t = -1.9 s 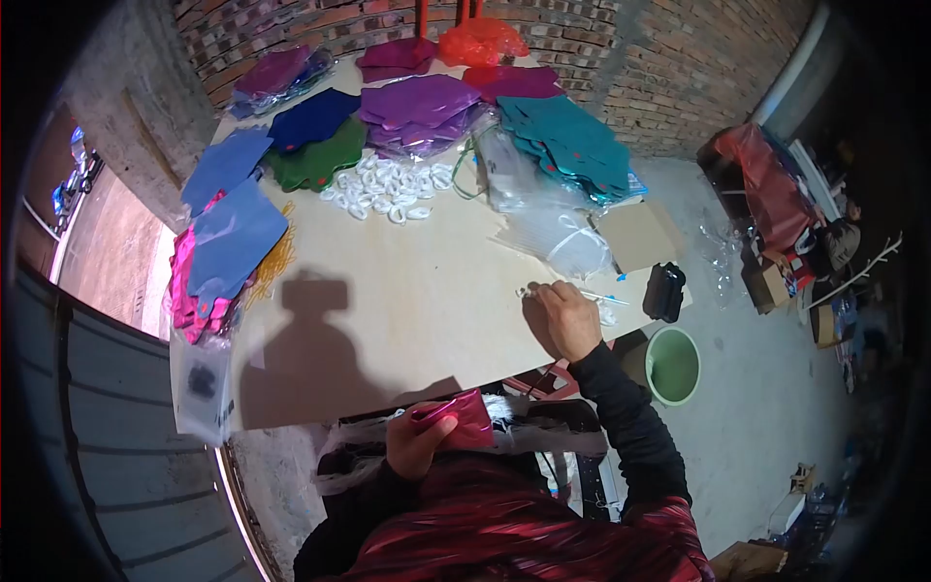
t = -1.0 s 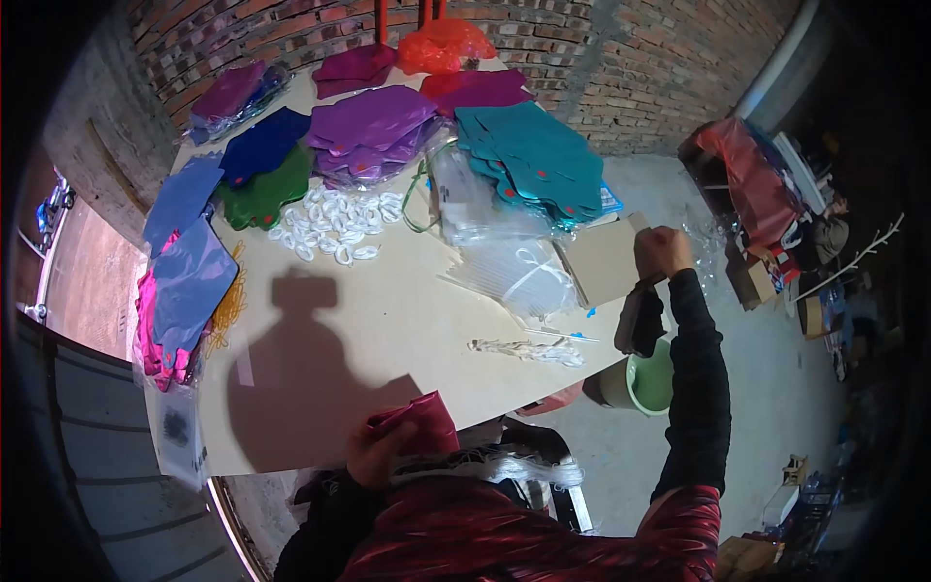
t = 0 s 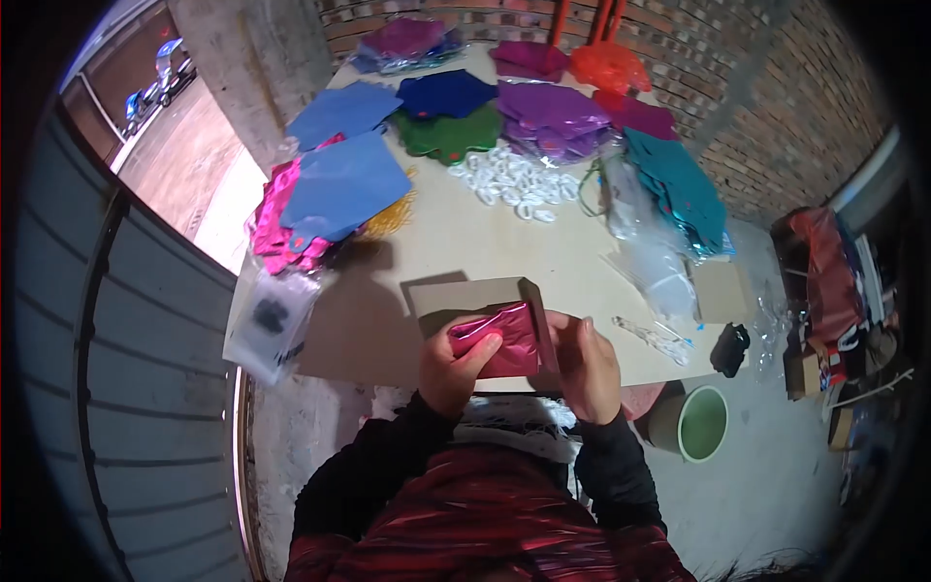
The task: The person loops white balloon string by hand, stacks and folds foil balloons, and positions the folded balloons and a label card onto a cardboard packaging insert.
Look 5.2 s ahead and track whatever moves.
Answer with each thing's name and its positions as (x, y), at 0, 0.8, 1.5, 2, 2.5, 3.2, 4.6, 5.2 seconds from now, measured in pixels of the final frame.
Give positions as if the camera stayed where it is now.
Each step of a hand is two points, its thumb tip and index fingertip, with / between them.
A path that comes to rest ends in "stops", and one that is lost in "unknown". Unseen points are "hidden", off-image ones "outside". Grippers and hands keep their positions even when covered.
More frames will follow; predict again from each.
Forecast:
folded pink foil balloon: (498, 340) (486, 347) (500, 352) (509, 349) (507, 348) (506, 350) (539, 314) (539, 314)
cardboard insert with blue label flap: (480, 314) (478, 323) (490, 361) (498, 359) (495, 359) (495, 361) (517, 302) (512, 300)
left hand: (496, 337)/(491, 322) (489, 325)/(497, 327) (524, 301)/(518, 304) (512, 324)/(509, 308) (505, 317)/(503, 305) (515, 314)/(505, 296) (537, 357)/(536, 273) (543, 352)/(542, 282)
right hand: (561, 329)/(544, 309) (520, 342)/(519, 327) (527, 341)/(521, 346) (534, 336)/(525, 335) (541, 322)/(524, 326) (535, 322)/(518, 318) (560, 297)/(548, 299) (558, 297)/(547, 300)

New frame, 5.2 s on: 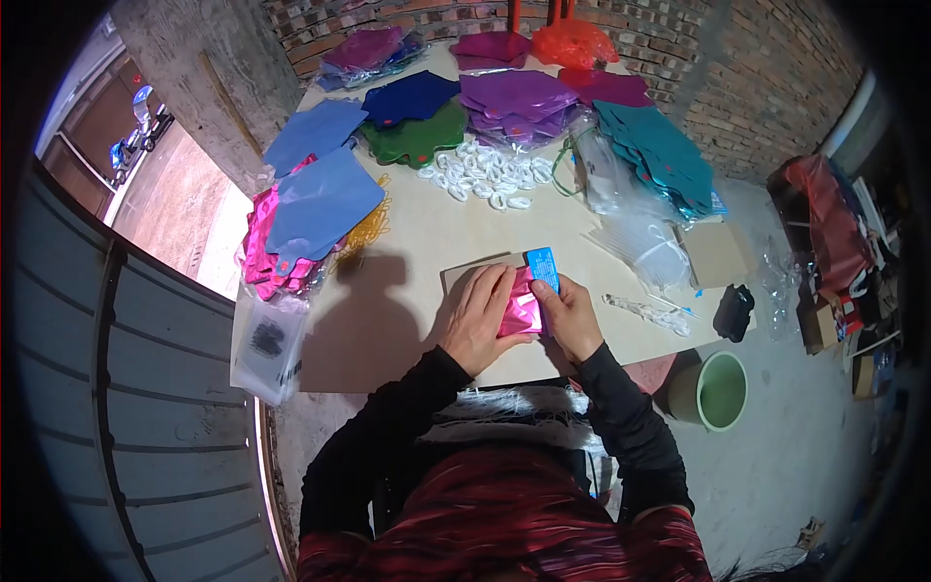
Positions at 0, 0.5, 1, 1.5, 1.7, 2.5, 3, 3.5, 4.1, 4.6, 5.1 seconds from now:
folded pink foil balloon: (518, 303) (537, 306) (550, 291) (511, 303) (504, 303) (490, 312) (462, 337) (458, 324) (469, 300) (502, 275) (513, 275)
cardboard insert with blue label flap: (492, 292) (517, 309) (533, 287) (499, 297) (492, 297) (473, 311) (444, 341) (442, 331) (452, 305) (482, 274) (491, 272)
clear plastic bag with printed text: hidden hidden hidden hidden hidden hidden hidden hidden (289, 333) (338, 321) (357, 331)
clear plastic bag with printed text: hidden hidden hidden hidden hidden hidden hidden hidden (249, 343) (288, 334) (317, 339)
left hand: (527, 341)/(514, 271) (523, 200)/(518, 192) (487, 287)/(484, 281) (479, 284)/(490, 280) (483, 282)/(487, 274) (456, 279)/(440, 233) (479, 298)/(473, 290) (452, 328)/(447, 295) (307, 359)/(305, 344) (371, 317)/(363, 322) (383, 399)/(393, 364)
right hand: (536, 283)/(527, 288) (559, 290)/(559, 297) (577, 279)/(568, 283) (538, 289)/(530, 292) (528, 287)/(521, 292) (507, 295)/(500, 298) (480, 312)/(474, 311) (469, 320)/(462, 311) (479, 299)/(487, 303) (513, 279)/(513, 273) (525, 280)/(524, 272)

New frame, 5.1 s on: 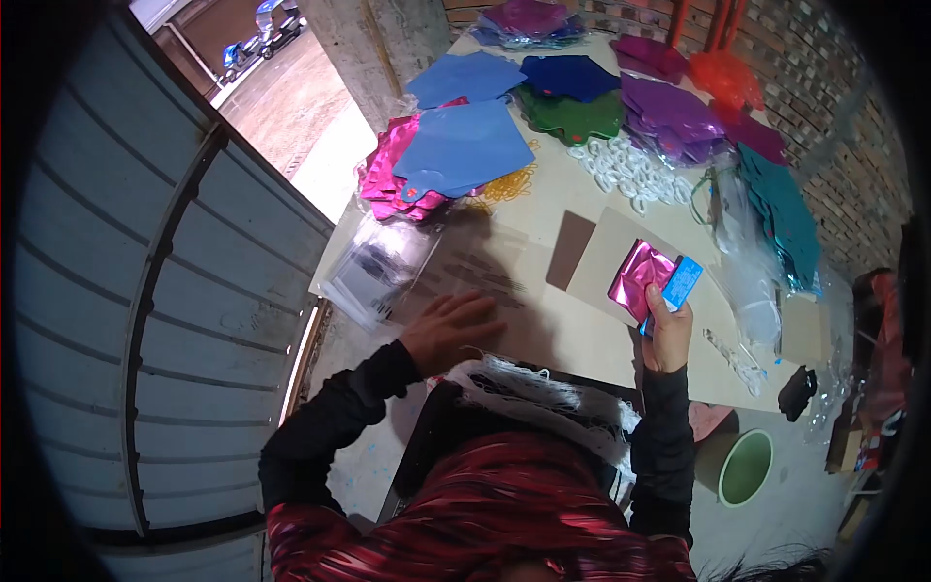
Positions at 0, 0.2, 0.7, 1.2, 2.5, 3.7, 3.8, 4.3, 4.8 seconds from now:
folded pink foil balloon: (643, 279) (656, 284) (691, 304) (695, 310) (758, 336) (667, 398) (662, 398) (644, 407) (626, 394)
cardboard insert with blue label flap: (624, 269) (638, 273) (679, 289) (683, 293) (744, 318) (656, 384) (650, 383) (630, 392) (615, 377)
clear plastic bag with printed text: (473, 279) (499, 282) (545, 288) (562, 299) (625, 278) (591, 319) (592, 319) (569, 339) (570, 335)
clear plastic bag with printed text: (455, 272) (477, 273) (494, 276) (493, 291) stops
left hand: (474, 355)/(501, 324) (498, 370)/(532, 327) (568, 350)/(575, 313) (579, 287)/(594, 267) (618, 262)/(621, 254) (574, 404)/(591, 394) (572, 414)/(577, 391) (556, 374)/(588, 368) (563, 373)/(580, 385)
right hand: (653, 288)/(653, 280) (667, 292)/(667, 283) (701, 313)/(702, 307) (701, 320)/(705, 310) (767, 342)/(767, 338) (673, 405)/(672, 411) (670, 406)/(668, 411) (650, 416)/(648, 422) (634, 402)/(636, 404)

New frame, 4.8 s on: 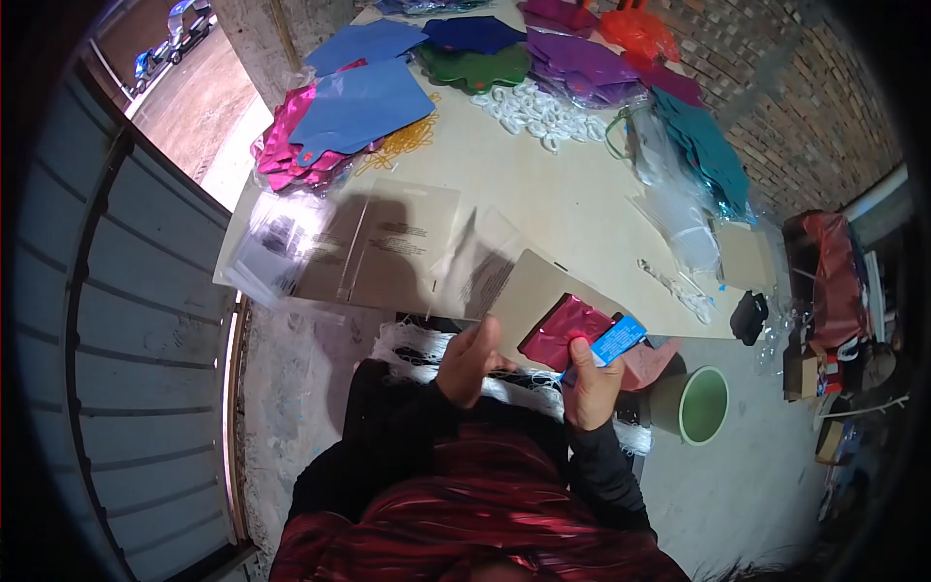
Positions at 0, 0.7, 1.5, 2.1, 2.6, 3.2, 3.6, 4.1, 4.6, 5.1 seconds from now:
folded pink foil balloon: (567, 333) (589, 367) (574, 366) (549, 354) (549, 346) (563, 278) (545, 271) (538, 266) (512, 244) (517, 257)
cardboard insert with blue label flap: (551, 316) (571, 376) (556, 379) (536, 369) (534, 358) (542, 264) (529, 254) (518, 251) (496, 234) (496, 241)
clear plastic bag with printed text: (492, 274) (517, 396) (510, 405) (503, 400) (506, 378) (509, 252) (513, 239) (502, 229) (473, 216) (468, 225)
left hand: (491, 320)/(513, 332) (533, 368)/(563, 340) (528, 369)/(525, 363) (516, 350)/(519, 324) (513, 325)/(522, 283) (513, 286)/(511, 259) (509, 273)/(507, 257) (523, 288)/(526, 271) (525, 284)/(526, 263) (443, 237)/(484, 217)
right hand: (579, 340)/(581, 342) (604, 369)/(598, 349) (585, 365)/(583, 351) (560, 354)/(553, 336) (560, 341)/(554, 325) (572, 284)/(573, 284) (555, 287)/(554, 298) (553, 284)/(554, 299) (557, 271)/(560, 263) (551, 269)/(552, 266)

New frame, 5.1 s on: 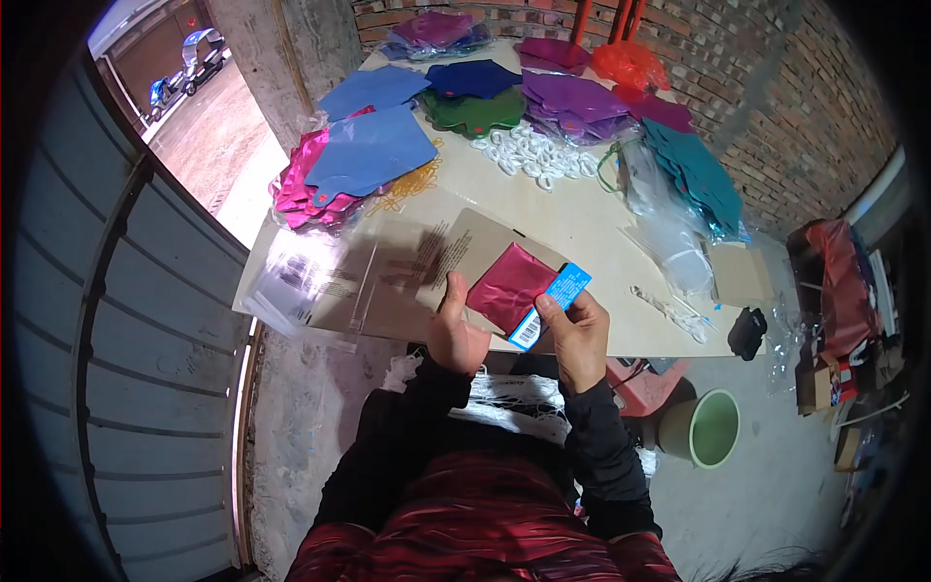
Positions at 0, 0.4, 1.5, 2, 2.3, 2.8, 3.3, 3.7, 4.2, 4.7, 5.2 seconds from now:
folded pink foil balloon: (511, 287) (504, 271) (524, 311) (526, 307) (513, 328) (502, 294) (509, 306) (486, 295) (488, 293) (500, 289) (513, 290)
cardboard insert with blue label flap: (492, 274) (488, 254) (515, 286) (526, 287) (534, 278) (497, 274) (495, 280) (470, 269) (475, 266) (495, 266) (518, 261)
clear plastic bag with printed text: (465, 259) (472, 239) (507, 261) (524, 259) (541, 257) (491, 252) (490, 264) (464, 254) (469, 251) (491, 248) (510, 241)
left hand: (444, 270)/(481, 253) (477, 284)/(497, 257) (512, 350)/(516, 351) (512, 339)/(510, 326) (523, 354)/(524, 335) (502, 326)/(495, 316) (500, 335)/(504, 327) (494, 315)/(505, 318) (487, 309)/(493, 307) (482, 311)/(487, 317) (481, 338)/(480, 323)
right hand: (542, 297)/(543, 294) (535, 279)/(548, 266) (560, 269)/(556, 275) (566, 270)/(581, 256) (519, 303)/(521, 295) (595, 312)/(591, 308) (564, 324)/(565, 319) (547, 320)/(550, 313) (542, 319)/(539, 307) (551, 318)/(547, 313) (555, 312)/(552, 314)

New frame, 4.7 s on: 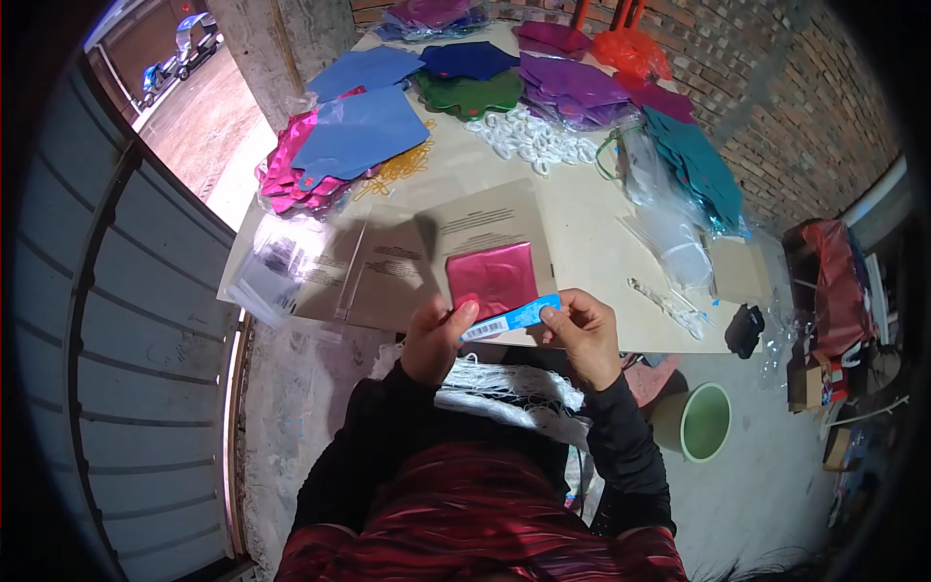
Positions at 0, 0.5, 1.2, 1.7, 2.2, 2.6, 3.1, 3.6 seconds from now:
folded pink foil balloon: (492, 279) (506, 280) (499, 276) (498, 270) (506, 276) (507, 271) (504, 266) (520, 264)
cardboard insert with blue label flap: (487, 255) (511, 250) (492, 251) (488, 245) (499, 251) (501, 247) (502, 243) (525, 240)
clear plastic bag with printed text: (483, 236) (504, 228) (489, 237) (485, 232) (498, 237) (499, 234) (501, 231) (525, 227)
left hand: (473, 302)/(477, 309) (470, 331)/(470, 315) (471, 302)/(460, 316) (467, 302)/(459, 320) (464, 303)/(463, 313) (468, 299)/(480, 313) (495, 302)/(480, 308) (514, 295)/(490, 284)
right hand: (545, 311)/(541, 305) (550, 305)/(546, 307) (550, 308)/(547, 309) (549, 298)/(543, 297) (549, 311)/(542, 314) (548, 305)/(548, 311) (546, 301)/(545, 309) (552, 311)/(557, 321)

